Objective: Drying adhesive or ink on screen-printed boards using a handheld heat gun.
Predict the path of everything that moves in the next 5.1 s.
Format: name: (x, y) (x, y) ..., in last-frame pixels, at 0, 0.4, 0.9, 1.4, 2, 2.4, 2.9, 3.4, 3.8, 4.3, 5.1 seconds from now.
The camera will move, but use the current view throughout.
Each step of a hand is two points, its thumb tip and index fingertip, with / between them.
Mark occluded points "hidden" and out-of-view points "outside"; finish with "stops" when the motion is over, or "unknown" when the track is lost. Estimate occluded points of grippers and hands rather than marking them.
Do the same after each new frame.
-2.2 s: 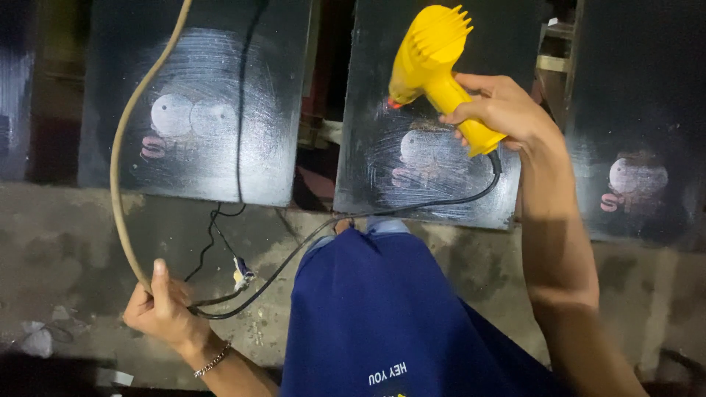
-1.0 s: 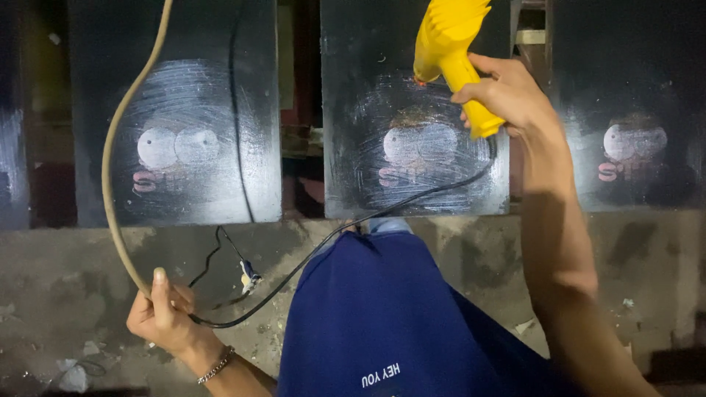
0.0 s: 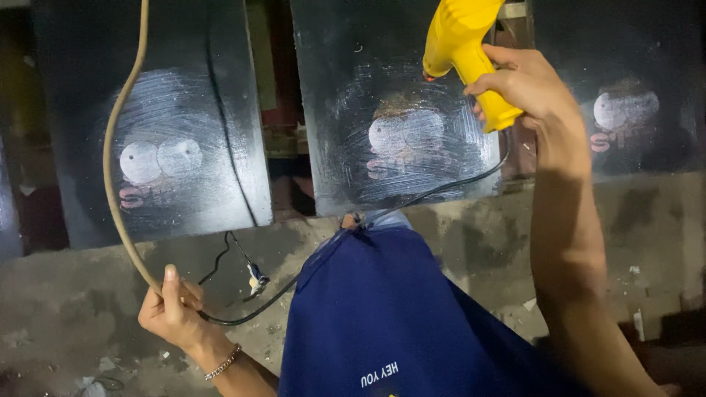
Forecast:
yellow heat gun: (466, 51) (495, 74) (516, 107) (526, 105) (522, 106) (526, 105) (525, 121) (535, 129) (539, 134) (537, 162) (537, 174)
beige power cable: (107, 157) (123, 151) (145, 146) (173, 161) (188, 156) (196, 152) (198, 152) (203, 158) (208, 163) (208, 163) (212, 176)
left hand: (170, 266)/(189, 305) (180, 260)/(196, 300) (201, 258)/(215, 298) (228, 269)/(243, 311) (246, 256)/(261, 296) (251, 251)/(266, 291) (253, 251)/(266, 290) (257, 255)/(269, 292) (260, 257)/(272, 295) (262, 255)/(271, 294) (266, 260)/(274, 301)
right hand: (467, 92)/(465, 64) (498, 121)/(492, 89) (522, 153)/(518, 110) (531, 151)/(520, 122) (536, 151)/(521, 110) (538, 149)/(525, 109) (540, 164)/(536, 117) (545, 175)/(535, 128) (547, 179)/(540, 132) (552, 208)/(529, 178) (556, 220)/(532, 179)

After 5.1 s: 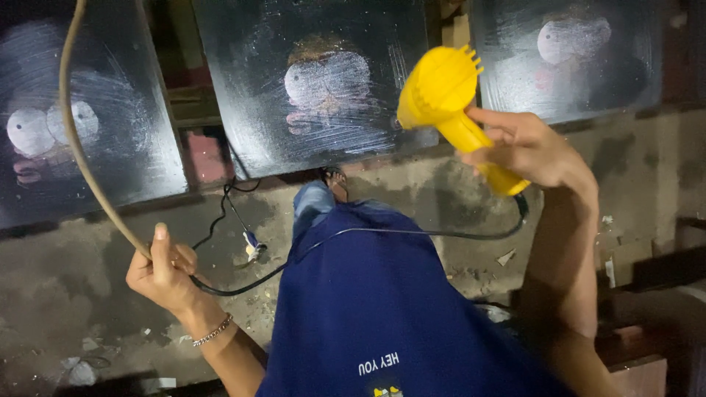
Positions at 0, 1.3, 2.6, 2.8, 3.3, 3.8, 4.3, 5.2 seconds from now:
yellow heat gun: (449, 110) (379, 122) (289, 135) (278, 125) (238, 115) (239, 91) (257, 85) (360, 136)
beige power cable: (72, 135) (71, 200) outside outside outside outside outside outside
left hand: (161, 226)/(178, 269) (150, 250)/(171, 284) (34, 256)/(56, 295) (21, 254)/(42, 294) (11, 255)/(33, 293) (6, 251)/(25, 293) (2, 251)/(11, 299) (15, 228)/(22, 276)
right hand: (468, 161)/(448, 118) (395, 175)/(394, 115) (297, 188)/(317, 131) (281, 182)/(305, 125) (248, 172)/(275, 116) (244, 146)/(272, 92) (266, 138)/(279, 84) (360, 184)/(371, 140)

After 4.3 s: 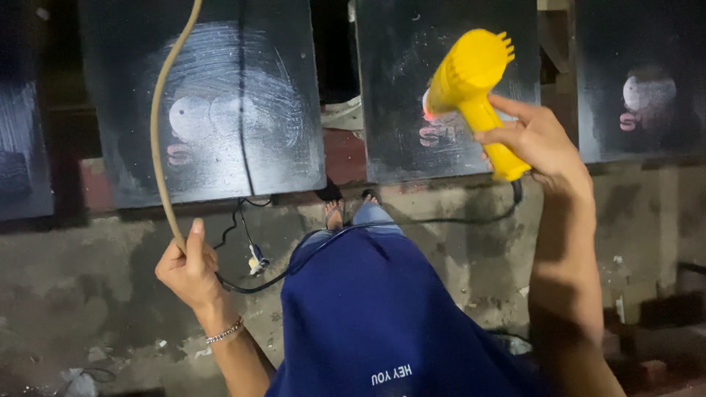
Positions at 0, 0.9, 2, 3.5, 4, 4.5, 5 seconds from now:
yellow heat gun: (471, 95) (536, 146) (534, 109) (112, 26) (99, 26) (91, 7) (97, 5)
beige power cable: (154, 127) (165, 80) (179, 55) outside outside outside outside
left hand: (199, 223)/(200, 270) (205, 203)/(206, 249) (217, 182)/(218, 228) outside outside outside outside
right hand: (479, 138)/(480, 96) (538, 185)/(538, 150) (535, 151)/(525, 122) (122, 79)/(149, 29) (110, 81)/(130, 28) (101, 61)/(123, 13) (105, 53)/(123, 9)

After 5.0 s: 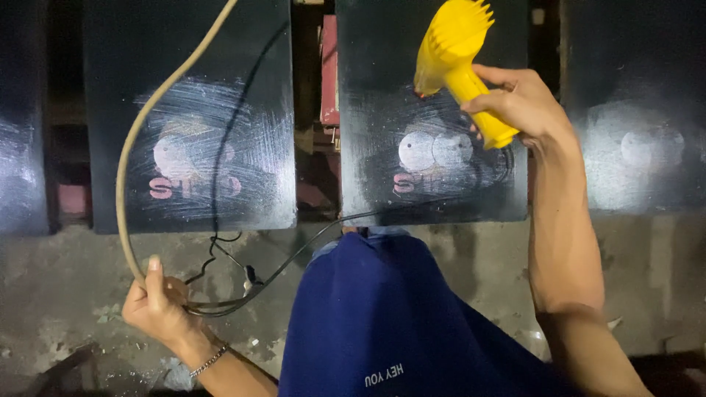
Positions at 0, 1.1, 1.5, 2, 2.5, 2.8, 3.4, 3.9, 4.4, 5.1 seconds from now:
yellow heat gun: (458, 66) (477, 63) (483, 63) (494, 72) (511, 80) (481, 97) (490, 111) (523, 113) (553, 118) (569, 130)
beige power cable: (130, 139) (152, 124) (153, 116) (173, 110) (172, 110) (178, 108) (187, 104) (194, 103) (201, 110) (234, 137)
left hand: (156, 259)/(168, 298) (165, 247)/(173, 287) (165, 245)/(173, 286) (176, 234)/(178, 280) (182, 230)/(190, 267) (185, 227)/(189, 271) (190, 222)/(190, 269) (196, 222)/(196, 264) (205, 226)/(205, 269) (243, 246)/(246, 291)
right hand: (463, 107)/(463, 68) (483, 96)/(486, 60) (487, 97)/(492, 63) (494, 106)/(500, 74) (510, 120)/(516, 86) (487, 139)/(494, 99) (495, 151)/(503, 111) (525, 152)/(534, 117) (549, 156)/(557, 123) (570, 171)/(575, 134)

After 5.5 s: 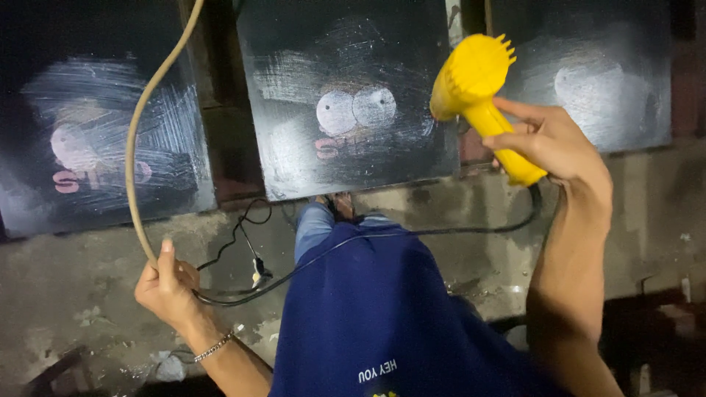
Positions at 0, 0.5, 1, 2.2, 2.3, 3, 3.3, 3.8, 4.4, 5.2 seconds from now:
yellow heat gun: (475, 99) (473, 115) (474, 95) (417, 118) (400, 129) (344, 84) (306, 79) (204, 89) outside outside
beige power cable: (131, 132) (133, 135) (132, 138) (92, 138) (82, 128) (12, 93) outside outside outside outside
left hand: (168, 241)/(174, 286) (174, 237)/(181, 277) (171, 238)/(177, 280) (132, 241)/(144, 273) (119, 234)/(130, 267) (47, 204)/(56, 245) (33, 215)/(43, 252) outside outside outside
right hand: (483, 142)/(488, 98) (483, 157)/(485, 112) (481, 135)/(487, 91) (421, 165)/(429, 122) (410, 171)/(415, 128) (336, 131)/(364, 91) (311, 127)/(332, 85) (204, 137)/(229, 92) outside outside

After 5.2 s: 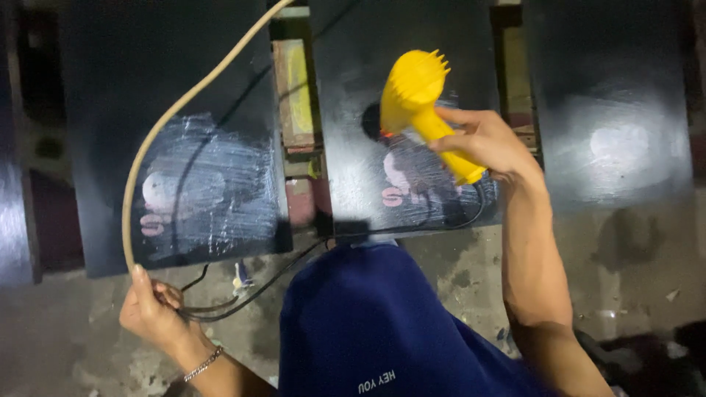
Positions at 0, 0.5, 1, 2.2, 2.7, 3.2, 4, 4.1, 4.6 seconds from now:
yellow heat gun: (421, 108) (425, 81) (441, 85) (474, 84) (479, 84) (479, 101) (406, 127) (418, 127) (423, 136)
beige power cable: (159, 126) hidden hidden (167, 112) (180, 115) (172, 114) (159, 142) (155, 146) (146, 162)
right hand: (431, 143)/(425, 107) (430, 116)/(436, 84) (441, 121)/(448, 91) (472, 120)/(476, 92) (480, 116)/(485, 91) (483, 134)/(485, 110) (421, 161)/(416, 126) (428, 162)/(425, 124) (432, 175)/(429, 135)

